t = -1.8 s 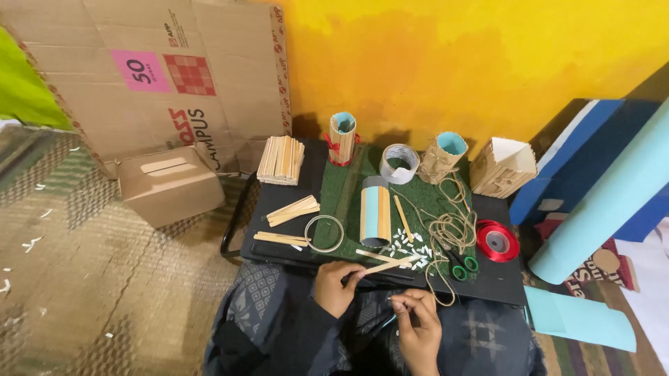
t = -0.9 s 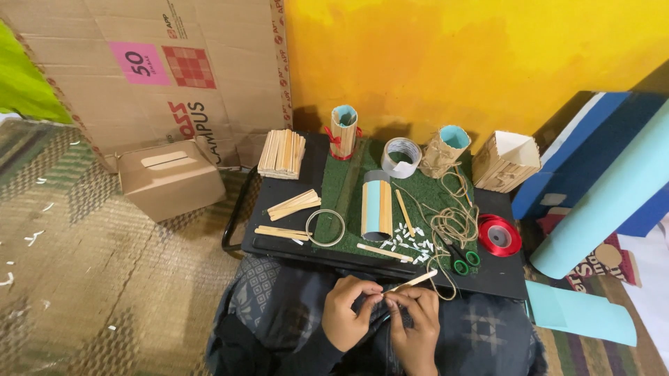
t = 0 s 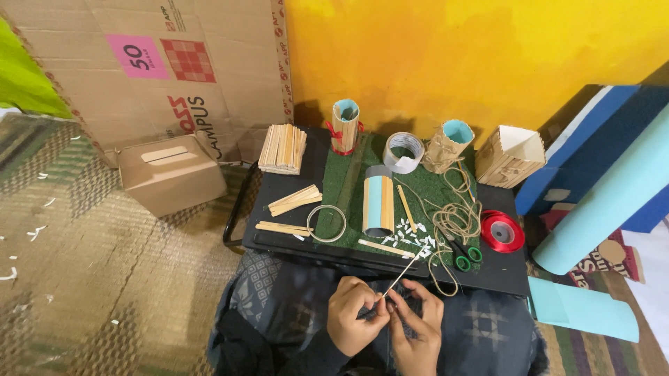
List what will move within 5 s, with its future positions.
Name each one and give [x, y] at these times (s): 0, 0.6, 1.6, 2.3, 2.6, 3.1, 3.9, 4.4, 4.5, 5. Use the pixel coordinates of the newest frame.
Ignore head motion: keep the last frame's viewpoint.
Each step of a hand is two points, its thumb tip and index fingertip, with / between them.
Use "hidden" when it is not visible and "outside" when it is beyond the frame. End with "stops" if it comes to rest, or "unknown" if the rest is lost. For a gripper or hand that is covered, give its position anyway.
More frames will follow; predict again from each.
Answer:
wooden popsicle stick: [400, 277] [416, 282] [416, 283] [418, 293] [415, 292] [394, 299] [364, 295] [368, 284] [368, 284] [362, 281]
left hand: [381, 301]/[371, 308] [378, 298]/[367, 300] [384, 309]/[376, 312] [383, 318]/[371, 324] [378, 317]/[363, 312] [352, 301]/[349, 295] [334, 278]/[338, 273] [376, 307]/[379, 298] [376, 305]/[379, 299] [371, 300]/[373, 299]
right hand: [388, 313]/[386, 293] [392, 310]/[395, 303] [391, 313]/[396, 306] [395, 319]/[450, 274] [401, 311]/[449, 274] [423, 304]/[420, 298] [395, 315]/[389, 317] [395, 310]/[386, 308] [395, 311]/[384, 308] [392, 313]/[387, 302]

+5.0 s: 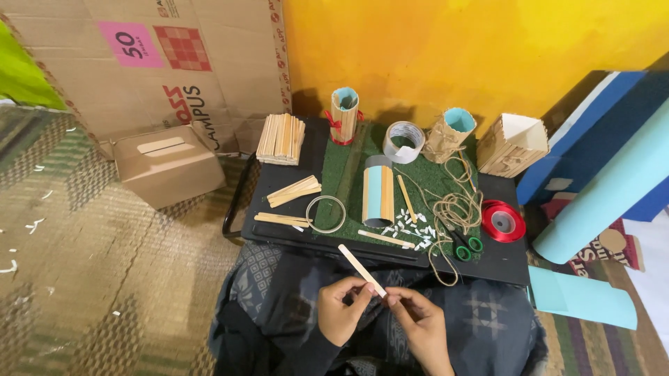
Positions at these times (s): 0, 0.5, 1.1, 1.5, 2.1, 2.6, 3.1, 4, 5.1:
wooden popsicle stick: [362, 270] [352, 267] [359, 275] [354, 276] [360, 282] [360, 279] [352, 278] [352, 277] [380, 294]
left hand: [371, 290]/[373, 289] [363, 284]/[366, 282] [372, 292]/[374, 288] [369, 290]/[370, 285] [376, 296]/[377, 291] [374, 296]/[376, 291] [368, 291]/[369, 285] [367, 291]/[367, 290] [380, 301]/[377, 300]
right hand: [392, 302]/[387, 292] [398, 298]/[393, 286] [392, 302]/[390, 299] [391, 301]/[387, 291] [396, 300]/[391, 299] [387, 302]/[381, 303] [386, 303]/[382, 292] [383, 306]/[374, 297] [385, 306]/[386, 303]

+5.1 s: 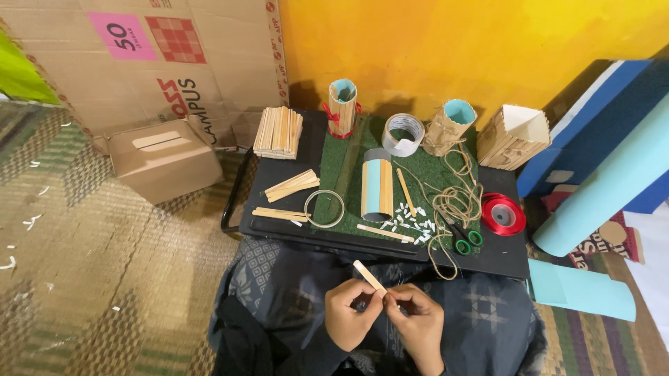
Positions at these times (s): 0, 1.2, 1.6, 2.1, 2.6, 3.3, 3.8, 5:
wooden popsicle stick: [380, 289] [381, 290] [371, 284] [362, 271] [376, 278] [377, 262] [363, 274] [360, 276]
left hand: [380, 297]/[377, 296] [376, 296]/[372, 294] [370, 291]/[367, 289] [363, 292]/[362, 292] [368, 300]/[368, 299] [311, 275]/[350, 266] [368, 283]/[368, 280] [364, 285]/[363, 285]
right hand: [385, 301]/[386, 298] [383, 297]/[385, 295] [385, 290]/[383, 289] [428, 232]/[433, 229] [410, 248]/[409, 237] [411, 270]/[411, 259] [380, 290]/[383, 281] [386, 289]/[386, 283]

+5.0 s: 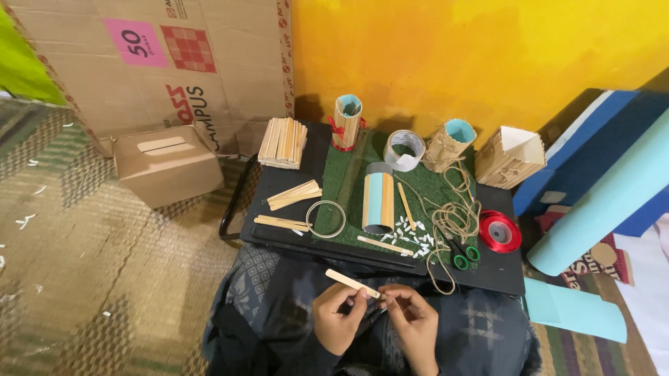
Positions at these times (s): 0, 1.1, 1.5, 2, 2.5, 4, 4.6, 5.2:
wooden popsicle stick: [361, 287] [355, 277] [372, 280] [375, 279] [411, 262] [407, 271] [404, 270] [402, 268]
gray tube covered with blue paper and sticks: [377, 198] [377, 198] [377, 198] [377, 198] [377, 198] [403, 255] [399, 253] [396, 253]
left hand: [365, 295]/[365, 295] [362, 290]/[366, 294] [380, 292]/[387, 290] [383, 281]/[387, 279] [377, 206]/[361, 198] [399, 270]/[386, 229] [397, 267]/[385, 229] [394, 267]/[381, 229]
right hand: [386, 301]/[386, 295] [431, 243]/[439, 235] [393, 293]/[383, 289] [383, 294]/[378, 282] [412, 275]/[403, 269] [406, 295]/[410, 286] stops

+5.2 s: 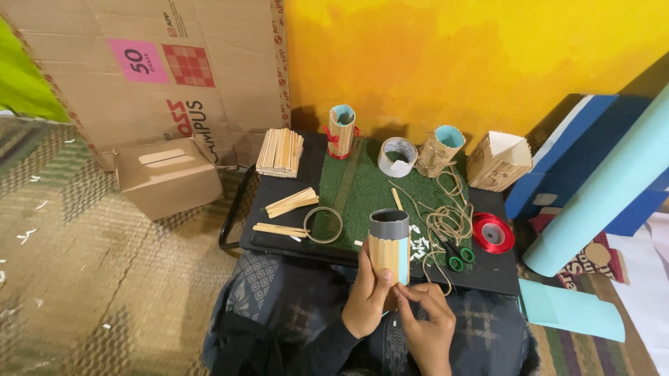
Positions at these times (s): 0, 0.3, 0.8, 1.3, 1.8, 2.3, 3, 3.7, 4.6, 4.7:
wooden popsicle stick: [395, 272] [390, 270] [377, 265] [378, 268] [379, 269] [374, 272] [374, 271] [371, 282] [340, 281] [347, 283]
gray tube covered with blue paper and sticks: [389, 256] [386, 255] [374, 255] [375, 257] [376, 258] [374, 258] [372, 258] [369, 266] [353, 265] [357, 267]
left hand: [387, 270]/[374, 234] [387, 270]/[371, 237] [374, 262]/[361, 233] [376, 267]/[361, 235] [378, 271]/[362, 238] [371, 269]/[358, 239] [368, 269]/[357, 242] [352, 259]/[351, 234] [316, 250]/[347, 232] [322, 252]/[358, 235]
right hand: [397, 297]/[400, 289] [396, 298]/[398, 294] [407, 296]/[419, 269] [390, 298]/[392, 271] [385, 303]/[396, 270] [380, 305]/[397, 273] [376, 320]/[398, 270] [384, 316]/[403, 277] [391, 320]/[413, 275] [370, 322]/[407, 272]

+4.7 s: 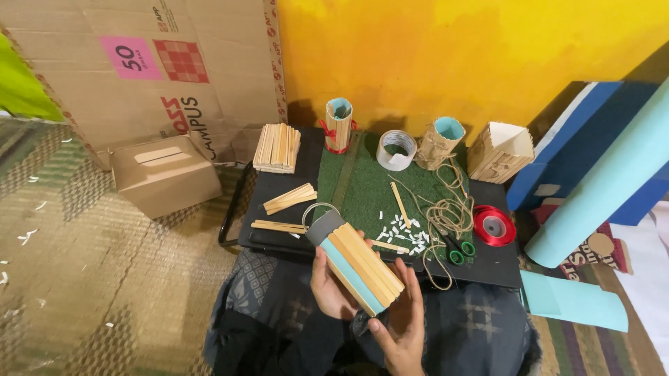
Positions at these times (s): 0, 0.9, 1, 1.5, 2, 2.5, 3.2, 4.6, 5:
gray tube covered with blue paper and sticks: [355, 264] [354, 271] [355, 270] [328, 256] [328, 258] [335, 255] [351, 267] [334, 271] [341, 272]
wooden popsicle stick: [384, 245] [384, 245] [384, 245] [384, 245] [384, 245] [384, 245] [384, 245] [380, 239] [356, 279]
left hand: [320, 250]/[356, 232] [316, 257]/[347, 237] [318, 257]/[348, 237] [288, 237]/[331, 229] [294, 237]/[326, 226] [300, 232]/[335, 226] [340, 252]/[349, 238] [321, 250]/[338, 238] [331, 254]/[344, 241]
right hand: [368, 320]/[406, 270] [363, 322]/[393, 288] [365, 321]/[393, 288] [363, 317]/[377, 277] [355, 321]/[364, 287] [359, 319]/[370, 288] [369, 316]/[372, 283] [385, 251]/[384, 241] [356, 281]/[357, 274]

